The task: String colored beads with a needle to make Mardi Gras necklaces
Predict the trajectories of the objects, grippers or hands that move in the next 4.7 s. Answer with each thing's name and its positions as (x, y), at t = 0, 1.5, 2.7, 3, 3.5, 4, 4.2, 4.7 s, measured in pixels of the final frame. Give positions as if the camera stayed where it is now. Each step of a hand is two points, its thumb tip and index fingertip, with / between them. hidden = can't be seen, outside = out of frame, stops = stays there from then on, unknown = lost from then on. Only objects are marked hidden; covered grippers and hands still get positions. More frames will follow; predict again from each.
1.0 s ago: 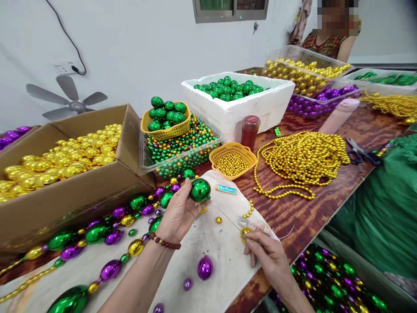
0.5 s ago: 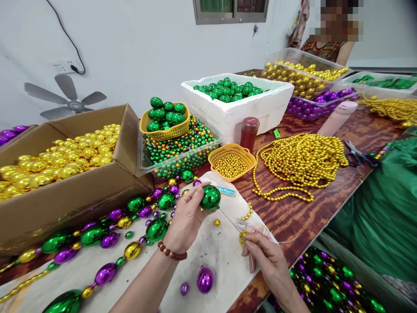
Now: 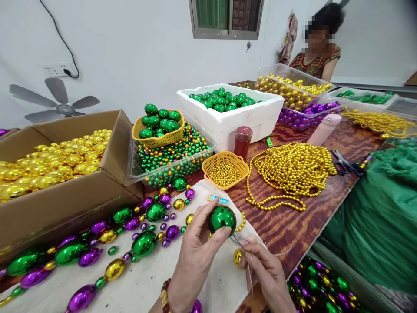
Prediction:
large green oval bead: (222, 221) (248, 228) (215, 244) (219, 238) (221, 246) (222, 239) (228, 240) (214, 220)
long threaded beading needle: (237, 242) (252, 242) (209, 228) (215, 225) (226, 227) (235, 201) hidden hidden
gold oval bead: (239, 257) (245, 269) hidden hidden hidden hidden hidden (200, 254)
left hand: (226, 224)/(221, 200) (251, 278)/(252, 260) (208, 232)/(218, 226) (214, 228)/(222, 234) (221, 228)/(227, 236) (218, 234)/(220, 216) (236, 254)/(235, 227) (215, 231)/(223, 207)
right hand: (248, 253)/(241, 259) (254, 242)/(253, 246) (229, 244)/(227, 250) (232, 244)/(225, 241) (231, 234)/(223, 232) (233, 217)/(231, 224) (238, 216)/(236, 222) (282, 233)/(279, 233)

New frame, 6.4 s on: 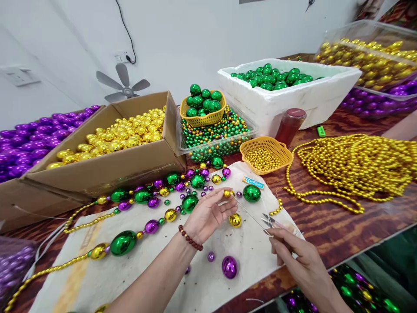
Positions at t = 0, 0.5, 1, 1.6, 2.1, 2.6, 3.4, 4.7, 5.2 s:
long threaded beading needle: (251, 216) (251, 220) (250, 217) (248, 218) (255, 210) (259, 211) (254, 211) (251, 222) (246, 219)
small round gold bead: (227, 194) (221, 193) (222, 193) (222, 197) (262, 220) (264, 222) (262, 223) (259, 232) (258, 232)
purple oval bead: (229, 267) (229, 267) (229, 267) (229, 267) (229, 267) (229, 267) (235, 269) (218, 193) (218, 191)
left hand: (225, 192)/(230, 190) (220, 190)/(225, 190) (220, 190)/(227, 189) (219, 189)/(230, 195) (233, 208)/(237, 206) (236, 224)/(243, 220) (244, 281)/(249, 261) (217, 190)/(221, 186) (216, 187)/(219, 187)
right hand: (273, 240)/(266, 233) (273, 240)/(265, 234) (272, 240)/(265, 234) (272, 239)/(264, 234) (268, 227)/(263, 228) (269, 230)/(265, 231) (268, 230)/(264, 233) (268, 238)/(263, 242) (266, 239)/(261, 242)

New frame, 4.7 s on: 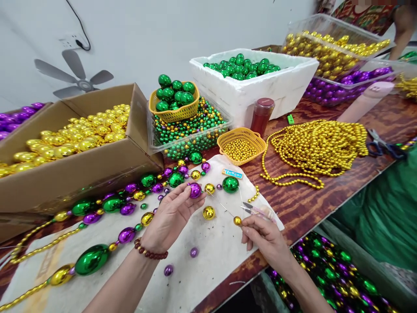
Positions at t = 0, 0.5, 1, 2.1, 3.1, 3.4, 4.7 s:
long threaded beading needle: (229, 213) (225, 211) (223, 204) (223, 206) (227, 198) (224, 200) (194, 235)
small round gold bead: (237, 221) (236, 221) (231, 211) (229, 211) (239, 209) (236, 210) (221, 235)
purple oval bead: (195, 190) (194, 188) (204, 184) (215, 197) (230, 201) (227, 202) (209, 236)
left hand: (191, 187)/(196, 182) (190, 184)/(193, 184) (203, 185)/(206, 177) (216, 198)/(218, 186) (200, 216)/(203, 215) (215, 213)/(218, 209) (211, 226)/(219, 220)
right hand: (245, 226)/(241, 230) (244, 227)/(239, 230) (240, 220)/(233, 219) (235, 216)/(232, 218) (243, 213)/(243, 217) (241, 213)/(240, 218) (230, 235)/(228, 242)

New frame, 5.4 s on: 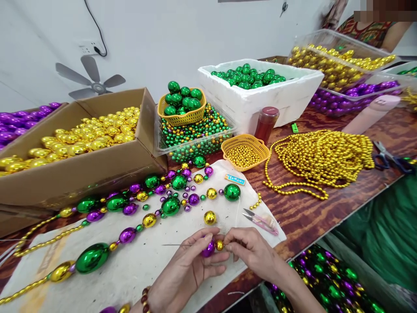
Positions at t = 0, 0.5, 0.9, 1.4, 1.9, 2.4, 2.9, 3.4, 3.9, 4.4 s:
long threaded beading needle: (191, 245) (189, 248) (187, 251) (190, 251) (218, 250) (212, 260) (214, 260) (214, 257) stops
small round gold bead: (220, 245) (215, 248) (213, 253) (217, 251) (237, 250) (231, 256) (233, 256) (234, 254) stops
purple oval bead: (208, 248) (203, 251) (201, 255) (203, 252) (225, 251) (221, 259) (223, 259) (223, 256) stops
large green oval bead: hidden hidden hidden hidden outside outside outside outside outside (145, 276)
left hand: (211, 237)/(219, 229) (207, 238)/(216, 233) (204, 241)/(214, 238) (193, 237)/(209, 234) (217, 310)/(228, 301) outside outside outside outside (143, 274)/(147, 256)
right hand: (229, 244)/(227, 253) (228, 249)/(226, 256) (227, 254)/(222, 260) (226, 251)/(224, 260) (240, 250)/(239, 255) (238, 258)/(238, 262) (238, 257)/(239, 261) (237, 255)/(239, 259) stops

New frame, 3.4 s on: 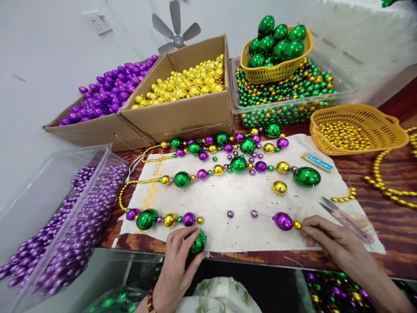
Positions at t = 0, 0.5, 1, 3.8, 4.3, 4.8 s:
large green oval bead: (197, 242) (208, 241) (215, 202) (220, 199) stops
left hand: (198, 250)/(200, 232) (209, 250)/(210, 227) (219, 201)/(220, 190) (128, 231)/(130, 216) (148, 236)/(150, 220) (165, 239)/(170, 221)

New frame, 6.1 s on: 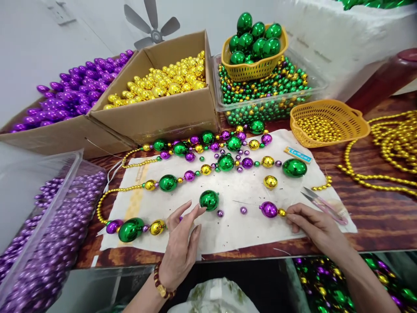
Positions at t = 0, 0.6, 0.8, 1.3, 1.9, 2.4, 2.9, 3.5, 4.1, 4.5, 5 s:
long threaded beading needle: (261, 207) (260, 206) (260, 206) (260, 205) (262, 200) (268, 196) (282, 194) (278, 190) stops
small round gold bead: (282, 212) (281, 211) (281, 211) (282, 210) (285, 207) (291, 204) (302, 205) (301, 204) stops
purple oval bead: (269, 210) (268, 208) (269, 208) (269, 208) (271, 203) (277, 199) (290, 198) (288, 197) stops
gold oval bead: (270, 182) (270, 182) (270, 182) (270, 182) (270, 182) (270, 182) (272, 178) (237, 176) (237, 192) (237, 195) (228, 202)
small light purple bead: (244, 210) (244, 210) (244, 210) (244, 210) (244, 207) (247, 192) stops
small light purple bead: (220, 213) (220, 213) (220, 213) (221, 211) (239, 206) hidden hidden (249, 205) stops
left hand: (196, 229)/(197, 207) (205, 235)/(214, 219) (209, 234)/(217, 219) (218, 223)/(219, 209) (239, 213)/(238, 206) (247, 197)/(245, 193) (275, 188)/(285, 177) (243, 179)/(247, 172) (242, 195)/(248, 189) (244, 202)/(249, 190) (234, 208)/(240, 197)
right hand: (289, 214)/(287, 217) (290, 213)/(287, 218) (290, 212)/(288, 217) (291, 211)/(289, 217) (294, 209)/(292, 215) (299, 206)/(297, 213) (308, 207)/(305, 211) (307, 207)/(304, 211) stops

